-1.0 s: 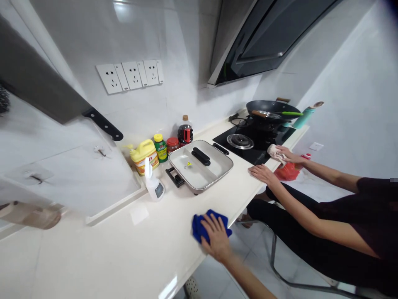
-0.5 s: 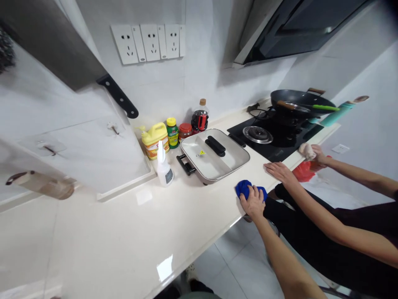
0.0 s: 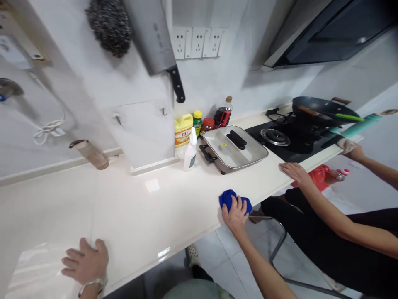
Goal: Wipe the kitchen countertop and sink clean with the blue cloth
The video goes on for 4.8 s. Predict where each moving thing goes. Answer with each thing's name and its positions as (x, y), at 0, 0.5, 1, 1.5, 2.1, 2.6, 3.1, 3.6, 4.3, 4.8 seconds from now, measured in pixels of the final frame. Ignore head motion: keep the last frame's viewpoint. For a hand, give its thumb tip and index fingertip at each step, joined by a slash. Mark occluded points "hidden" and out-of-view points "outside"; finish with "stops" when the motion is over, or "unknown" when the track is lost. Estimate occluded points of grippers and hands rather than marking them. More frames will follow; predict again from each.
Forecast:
blue cloth: (235, 203) (180, 241) (119, 280) (111, 293) (207, 219) (123, 248) outside (140, 247) (204, 200) (137, 206)
left hand: (99, 242)/(82, 240) (91, 266)/(88, 250) outside outside outside outside outside outside outside outside
right hand: (226, 206)/(233, 197) (168, 246)/(177, 229) outside/(106, 278) outside (201, 215)/(207, 206) (110, 261)/(114, 238) outside (136, 260)/(133, 244) (192, 194)/(201, 191) (124, 216)/(129, 200)

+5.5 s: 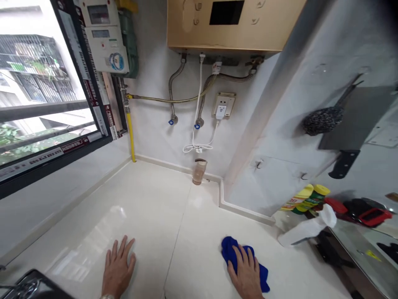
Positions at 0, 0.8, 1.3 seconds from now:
blue cloth: (244, 262) (210, 199) (211, 191)
right hand: (231, 262)/(233, 246) (202, 197)/(207, 192) (204, 190)/(209, 186)

